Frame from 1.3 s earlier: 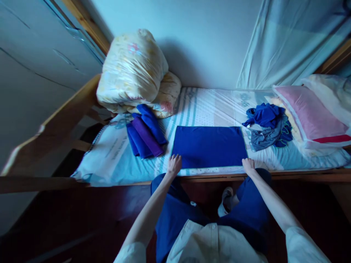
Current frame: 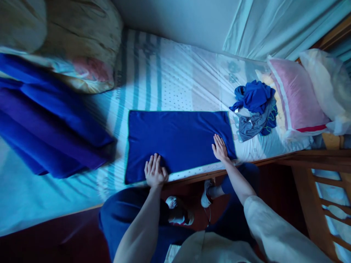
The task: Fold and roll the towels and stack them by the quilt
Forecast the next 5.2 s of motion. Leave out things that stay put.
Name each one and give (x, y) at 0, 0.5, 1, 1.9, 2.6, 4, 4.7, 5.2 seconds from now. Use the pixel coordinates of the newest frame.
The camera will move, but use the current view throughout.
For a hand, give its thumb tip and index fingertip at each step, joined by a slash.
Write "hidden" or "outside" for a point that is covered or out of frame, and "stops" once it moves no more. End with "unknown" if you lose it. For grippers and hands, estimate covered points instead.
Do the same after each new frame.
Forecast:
left hand: (163, 166)/(159, 154) (163, 166)/(160, 154) (162, 166)/(160, 153) (136, 155)/(138, 143) (157, 127)/(153, 118) (173, 152)/(171, 140) stops
right hand: (213, 144)/(213, 136) (224, 141)/(228, 133) (189, 154)/(192, 143) (189, 153)/(192, 144) (189, 153)/(192, 144) (196, 135)/(195, 127) (223, 116)/(227, 110) (215, 137)/(218, 130)

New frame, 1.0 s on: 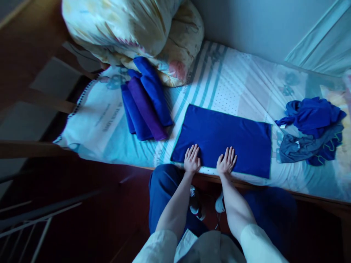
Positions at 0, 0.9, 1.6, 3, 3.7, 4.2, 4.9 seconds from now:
left hand: (198, 158)/(199, 146) (183, 142)/(187, 132) (204, 124)/(203, 115) (209, 149)/(211, 138) stops
right hand: (222, 155)/(227, 147) (222, 154)/(227, 147) (222, 155)/(227, 147) (233, 140)/(234, 132) (265, 129)/(271, 124) (251, 149)/(256, 142) (220, 163)/(219, 171)

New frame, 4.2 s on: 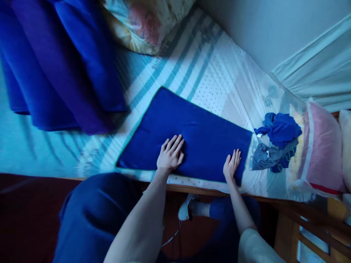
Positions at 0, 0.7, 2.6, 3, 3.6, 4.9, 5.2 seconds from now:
blue towel with green trim: (189, 141) (189, 141) (208, 146) (218, 165) (218, 246) hidden outside
left hand: (181, 152)/(186, 139) (182, 152)/(185, 140) (213, 120)/(213, 122) (215, 127)/(219, 130) (206, 165)/(214, 164) unknown
right hand: (230, 156)/(234, 149) (193, 170)/(190, 180) unknown

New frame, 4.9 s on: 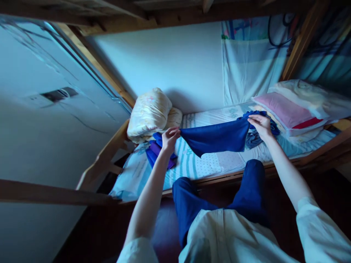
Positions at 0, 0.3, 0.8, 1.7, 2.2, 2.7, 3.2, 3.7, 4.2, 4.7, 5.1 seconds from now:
blue towel with green trim: (217, 137) (214, 149) (213, 167) (208, 148) (210, 151) (210, 153) stops
left hand: (180, 131)/(178, 129) (179, 145)/(178, 143) (181, 164)/(178, 163) (191, 160)/(192, 158) (193, 166)/(194, 166) (197, 170)/(197, 171) (196, 172)/(195, 172) (195, 159)/(194, 160) (194, 151)/(193, 149) (203, 153)/(201, 148) (205, 154)/(201, 149)
right hand: (246, 119)/(247, 117) (245, 134)/(246, 132) (240, 144)/(241, 143) (230, 151)/(228, 151) (232, 158)/(230, 158) (233, 161)/(230, 161) (233, 163)/(231, 163) (226, 152)/(226, 150) (223, 143)/(224, 142) (215, 150)/(215, 144) (217, 150)/(218, 144)

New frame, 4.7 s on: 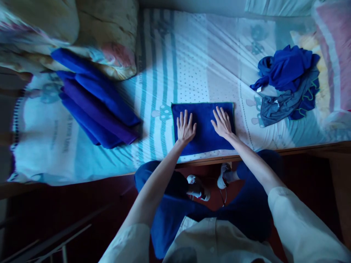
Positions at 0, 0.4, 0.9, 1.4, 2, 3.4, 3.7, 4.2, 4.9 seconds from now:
blue towel with green trim: (203, 128) (203, 128) (203, 128) (207, 129) (207, 132) (207, 137) stops
left hand: (194, 122)/(189, 112) (197, 124)/(190, 113) (181, 150)/(175, 139) (177, 154)/(177, 153) (173, 157)/(172, 153) (173, 150)/(174, 149) (173, 151)/(174, 150) (174, 150)/(175, 151) (186, 159)/(190, 149)
right hand: (215, 119)/(216, 108) (217, 120)/(220, 108) (232, 137)/(235, 128) (237, 145)/(236, 145) (238, 148)/(238, 147) (236, 143)/(237, 141) (236, 144)/(236, 145) (235, 143)/(235, 145) (227, 154)/(222, 147)

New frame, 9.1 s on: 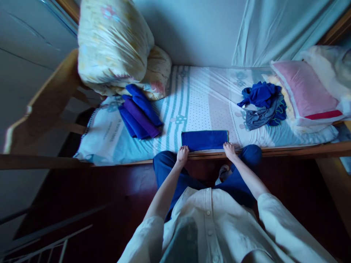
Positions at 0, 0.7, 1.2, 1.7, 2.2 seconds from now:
left hand: (185, 152)/(189, 145) (182, 152)/(185, 146) (182, 145)/(182, 146) (182, 144)/(182, 145) (182, 145)/(182, 141)
right hand: (226, 147)/(222, 144) (227, 146)/(225, 143) (226, 142)/(227, 143) (227, 142)/(228, 143) (227, 142)/(225, 138)

